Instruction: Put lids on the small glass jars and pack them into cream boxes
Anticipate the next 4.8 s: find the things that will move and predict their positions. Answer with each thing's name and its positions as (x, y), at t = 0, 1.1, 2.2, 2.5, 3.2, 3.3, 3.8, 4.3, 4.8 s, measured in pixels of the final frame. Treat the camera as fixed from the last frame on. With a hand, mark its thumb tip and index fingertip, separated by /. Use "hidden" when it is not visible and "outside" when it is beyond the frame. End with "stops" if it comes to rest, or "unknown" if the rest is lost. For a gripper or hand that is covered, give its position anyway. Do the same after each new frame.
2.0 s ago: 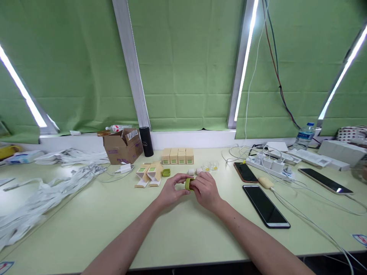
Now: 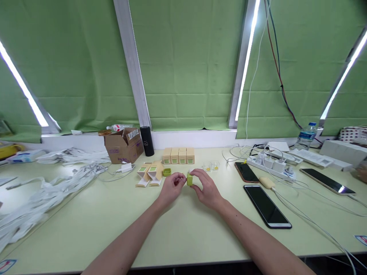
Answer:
left hand: (188, 178)/(186, 182) (186, 178)/(184, 181) (183, 178)/(183, 171) (188, 183)/(188, 171) stops

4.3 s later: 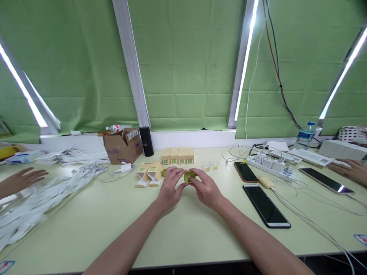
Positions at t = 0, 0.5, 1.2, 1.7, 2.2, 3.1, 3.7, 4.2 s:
small green jar: (189, 177) (188, 175) (187, 180) (190, 181) (184, 174) (180, 172) stops
small white cap: hidden hidden (199, 169) (199, 169) (199, 170) (199, 171) (192, 173) (193, 173)
left hand: (186, 182)/(188, 171) (186, 180)/(186, 171) (181, 176)/(185, 189) (186, 186)/(191, 173) (184, 179)/(183, 169) (182, 177)/(178, 167) (179, 175)/(177, 165) (180, 174)/(177, 168)
right hand: (193, 183)/(186, 180) (195, 184)/(193, 170) (192, 186)/(187, 172) (191, 183)/(188, 174) (197, 176)/(194, 172) (202, 172)/(199, 171) (193, 173)/(195, 170) (189, 175)/(191, 169)

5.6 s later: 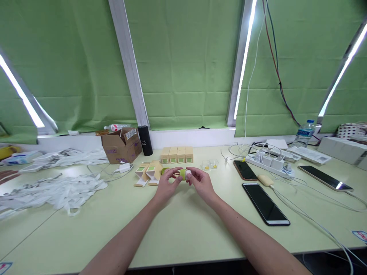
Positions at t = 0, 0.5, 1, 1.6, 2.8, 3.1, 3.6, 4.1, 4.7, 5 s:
right hand: (186, 174)/(185, 169) (187, 173)/(185, 169) (187, 173)/(186, 170) (186, 173)/(187, 173) (189, 181)/(182, 173) stops

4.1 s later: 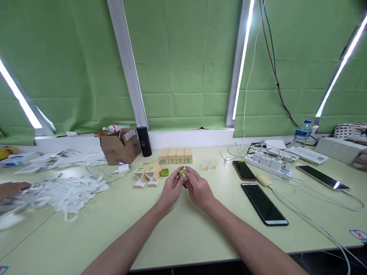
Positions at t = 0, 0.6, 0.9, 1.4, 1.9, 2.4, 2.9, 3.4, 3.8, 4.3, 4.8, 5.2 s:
left hand: (186, 176)/(185, 167) (187, 176)/(186, 169) (186, 177)/(184, 168) (186, 175)/(184, 168) (187, 176)/(185, 168) (187, 176)/(186, 169) (187, 175)/(186, 169) (186, 174)/(185, 169) (184, 176)/(184, 168) (177, 178)/(180, 167) (185, 181)/(187, 171) (179, 170)/(178, 170)
right hand: (189, 181)/(183, 173) (190, 181)/(181, 173) (189, 181)/(181, 173) (188, 181)/(181, 172) (188, 182)/(183, 169) (188, 181)/(184, 170) (188, 180)/(182, 168) (188, 180)/(183, 167) (187, 180)/(189, 166) (189, 172)/(192, 168) (193, 168)/(189, 175) (200, 172)/(197, 173)

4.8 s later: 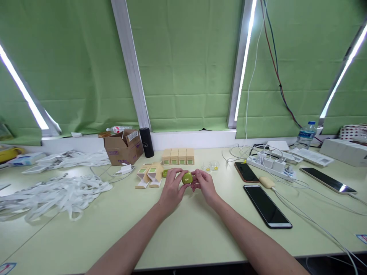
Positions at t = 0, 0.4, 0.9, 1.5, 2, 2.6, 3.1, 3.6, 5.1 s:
small green jar: (187, 178) (179, 171) (179, 171) (178, 170) (178, 169) (174, 169) (176, 169) (175, 169) (185, 178)
small white cap: (186, 175) (182, 174) (183, 174) (181, 174) (181, 173) (177, 172) (179, 172) (178, 172) hidden
clear jar lid: (207, 167) (207, 167) (207, 168) (191, 184) (190, 185) (186, 183) (186, 179) (194, 175) (186, 182)
left hand: (187, 182)/(189, 172) (182, 171)/(181, 171) (181, 170)/(181, 173) (180, 170)/(180, 173) (178, 169)/(180, 173) (172, 167)/(177, 171) (174, 168)/(178, 172) (173, 168)/(177, 171) (184, 173)/(185, 178)
right hand: (195, 169)/(191, 176) (202, 173)/(199, 174) (213, 173)/(209, 169) (198, 182)/(194, 182) (194, 190)/(191, 176) (187, 186)/(186, 175) (189, 182)/(190, 172) (198, 170)/(195, 173) (188, 183)/(188, 176)

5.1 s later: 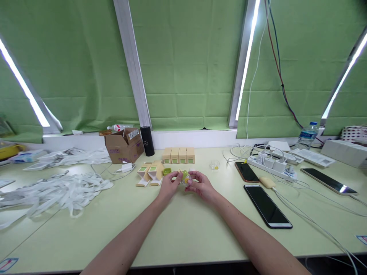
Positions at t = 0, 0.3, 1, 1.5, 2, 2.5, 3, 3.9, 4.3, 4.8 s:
small green jar: (185, 176) (186, 176) (186, 173) (186, 173) (189, 172) (194, 168) (191, 174) (189, 181) stops
clear jar lid: (187, 180) (188, 179) (187, 176) (187, 176) (190, 175) (195, 171) (193, 176) (190, 183) stops
open cream box with green label: (155, 173) (155, 173) (155, 173) (155, 173) (155, 173) (155, 173) (155, 173) (156, 169) (155, 166) (171, 159)
left hand: (184, 172)/(185, 177) (178, 169)/(181, 168) (186, 176)/(184, 170) (185, 176)/(182, 171) (182, 173)/(183, 171) (180, 177)/(182, 182) (177, 176)/(177, 180) (163, 177)/(162, 181) (161, 172)/(164, 176) (173, 172)/(178, 166)
right hand: (188, 182)/(188, 175) (190, 179)/(190, 173) (188, 178)/(190, 167) (187, 181)/(188, 168) (187, 179)/(190, 166) (200, 168)/(195, 171) (190, 182)/(193, 170) (188, 192)/(187, 176) (189, 190)/(187, 178) (186, 186)/(189, 171)

